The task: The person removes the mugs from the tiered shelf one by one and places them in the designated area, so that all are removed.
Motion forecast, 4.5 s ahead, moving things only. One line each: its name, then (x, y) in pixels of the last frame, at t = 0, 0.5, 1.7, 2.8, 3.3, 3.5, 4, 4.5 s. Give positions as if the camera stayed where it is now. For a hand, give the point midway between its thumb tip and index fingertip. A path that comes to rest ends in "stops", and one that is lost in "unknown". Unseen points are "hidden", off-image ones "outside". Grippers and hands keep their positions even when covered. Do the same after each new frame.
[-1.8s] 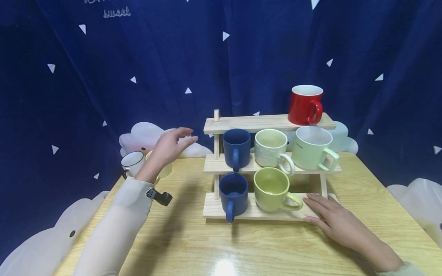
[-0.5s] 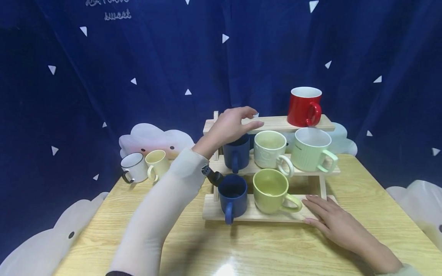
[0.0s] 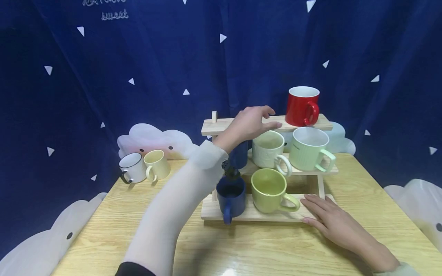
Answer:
red mug with white interior: (303, 106) (303, 106) (303, 102) (297, 106) (294, 107) (293, 107) (282, 104) (265, 98)
left hand: (279, 119) (297, 115) (313, 114) (293, 111) (287, 109) (284, 108) (272, 109) (256, 104)

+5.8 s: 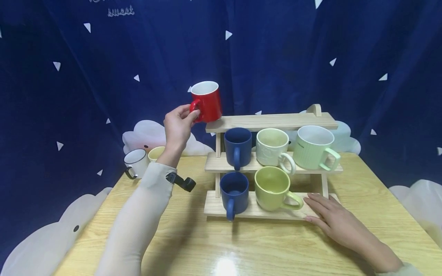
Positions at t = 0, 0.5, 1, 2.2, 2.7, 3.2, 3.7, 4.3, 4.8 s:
red mug with white interior: (207, 101) (190, 110) (179, 122) (179, 148) (181, 154) (181, 157) stops
left hand: (199, 108) (184, 118) (175, 129) (177, 156) (179, 161) (179, 165) stops

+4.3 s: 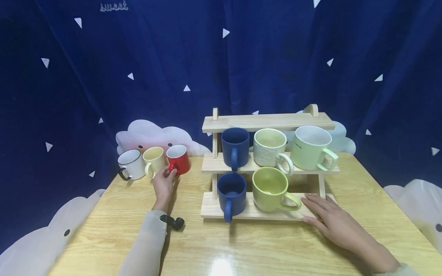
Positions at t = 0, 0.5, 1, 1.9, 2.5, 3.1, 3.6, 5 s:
left hand: (177, 168) (174, 166) (171, 161) (193, 155) (218, 161) (237, 161) (239, 160) (224, 157)

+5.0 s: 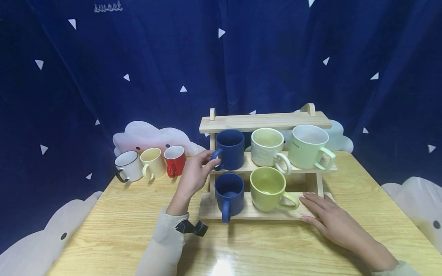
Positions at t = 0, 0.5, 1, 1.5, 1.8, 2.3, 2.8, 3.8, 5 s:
dark blue mug: (230, 150) (228, 150) (226, 147) (206, 145) (192, 144) (167, 150) (139, 158) (113, 182) (109, 191)
left hand: (221, 158) (218, 156) (215, 155) (195, 154) (181, 153) (155, 161) (128, 169) (102, 193) (100, 203)

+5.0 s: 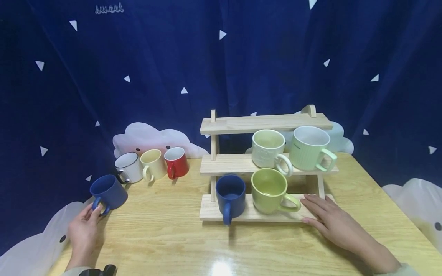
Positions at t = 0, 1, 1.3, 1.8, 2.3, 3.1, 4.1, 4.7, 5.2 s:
left hand: (99, 204) (100, 205) (102, 205) (103, 205) (103, 205) (99, 201) (142, 183) (171, 178) (197, 176)

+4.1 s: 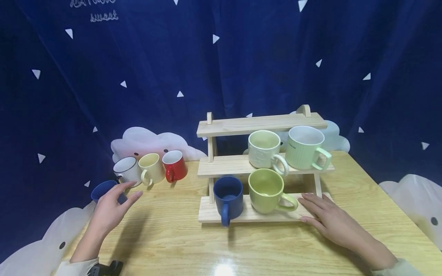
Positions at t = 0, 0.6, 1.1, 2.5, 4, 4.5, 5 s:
left hand: (140, 187) (169, 180) (194, 178) (265, 171) (284, 167) (283, 167) (267, 167)

